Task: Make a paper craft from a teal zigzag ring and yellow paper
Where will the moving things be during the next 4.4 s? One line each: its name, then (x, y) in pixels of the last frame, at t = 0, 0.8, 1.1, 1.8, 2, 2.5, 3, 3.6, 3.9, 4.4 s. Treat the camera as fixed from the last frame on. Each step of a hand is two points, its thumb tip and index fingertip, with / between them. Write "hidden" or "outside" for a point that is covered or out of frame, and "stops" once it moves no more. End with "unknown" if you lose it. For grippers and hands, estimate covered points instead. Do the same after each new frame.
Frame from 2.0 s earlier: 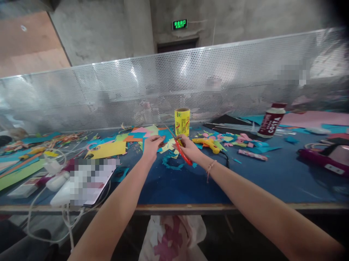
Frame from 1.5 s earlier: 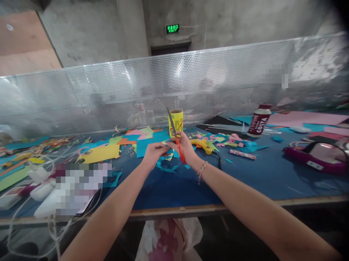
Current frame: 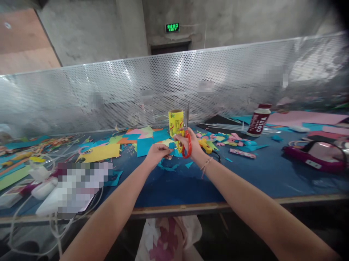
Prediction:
red-handled scissors: (187, 136) (170, 149) (169, 148) (170, 147) (172, 145) (171, 149) (171, 149) (178, 148) (178, 156) (179, 159)
small teal paper cutout: (172, 146) (154, 135) (154, 135) (156, 135) (155, 135) (152, 134) (153, 134) (151, 134) (156, 136) (165, 143)
left hand: (175, 150)/(170, 153) (156, 135)/(157, 142) (156, 135)/(156, 144) (158, 136)/(158, 144) (156, 135)/(156, 141) (157, 136)/(152, 139) (159, 136)/(153, 140) (156, 136)/(152, 138) (160, 138)/(155, 141) (166, 143)/(164, 144)
right hand: (174, 134)/(180, 131) (162, 147)/(167, 150) (161, 148)/(166, 151) (161, 146)/(167, 151) (164, 143)/(169, 147) (163, 147)/(168, 150) (163, 148)/(169, 151) (178, 149)/(179, 143) (178, 153)/(175, 146) (169, 143)/(172, 148)

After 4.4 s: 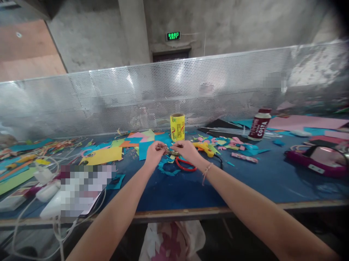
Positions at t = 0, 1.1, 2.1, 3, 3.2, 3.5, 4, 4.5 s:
teal paper sheet: (144, 151) (144, 151) (144, 151) (144, 151) (142, 148) (136, 145) stops
right hand: (171, 147)/(174, 152) (173, 148)/(172, 146) (170, 149)/(170, 146) (168, 147)/(171, 150) (169, 148)/(170, 150) (172, 148)/(168, 141) (172, 148)/(169, 149) (170, 147)/(170, 143)

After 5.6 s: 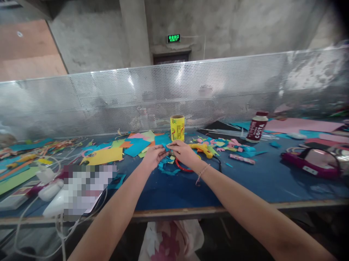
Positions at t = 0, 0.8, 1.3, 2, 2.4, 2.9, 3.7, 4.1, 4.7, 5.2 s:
left hand: (167, 149)/(163, 148) (167, 148)/(164, 145) (164, 146)/(165, 144) (166, 145)/(163, 142) (166, 146)/(161, 141) (167, 146)/(162, 144) (165, 144)/(161, 141) (167, 146)/(165, 143) stops
right hand: (173, 149)/(165, 148) (173, 147)/(172, 144) (175, 145)/(172, 144) (176, 147)/(172, 146) (172, 148)/(172, 142) (173, 146)/(171, 143) (172, 150)/(168, 146) stops

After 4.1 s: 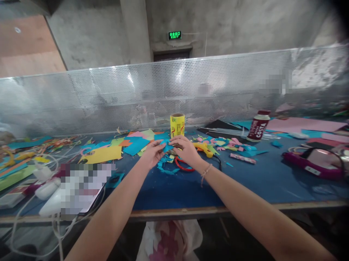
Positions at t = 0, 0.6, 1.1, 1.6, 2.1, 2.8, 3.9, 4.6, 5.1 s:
right hand: (174, 148)/(169, 146) (174, 147)/(168, 147) (173, 148)/(168, 146) (174, 147)/(170, 147) (175, 142)/(176, 141) (172, 144)/(173, 145) (168, 148)/(170, 140) (173, 143)/(172, 141) (172, 142)/(172, 142)

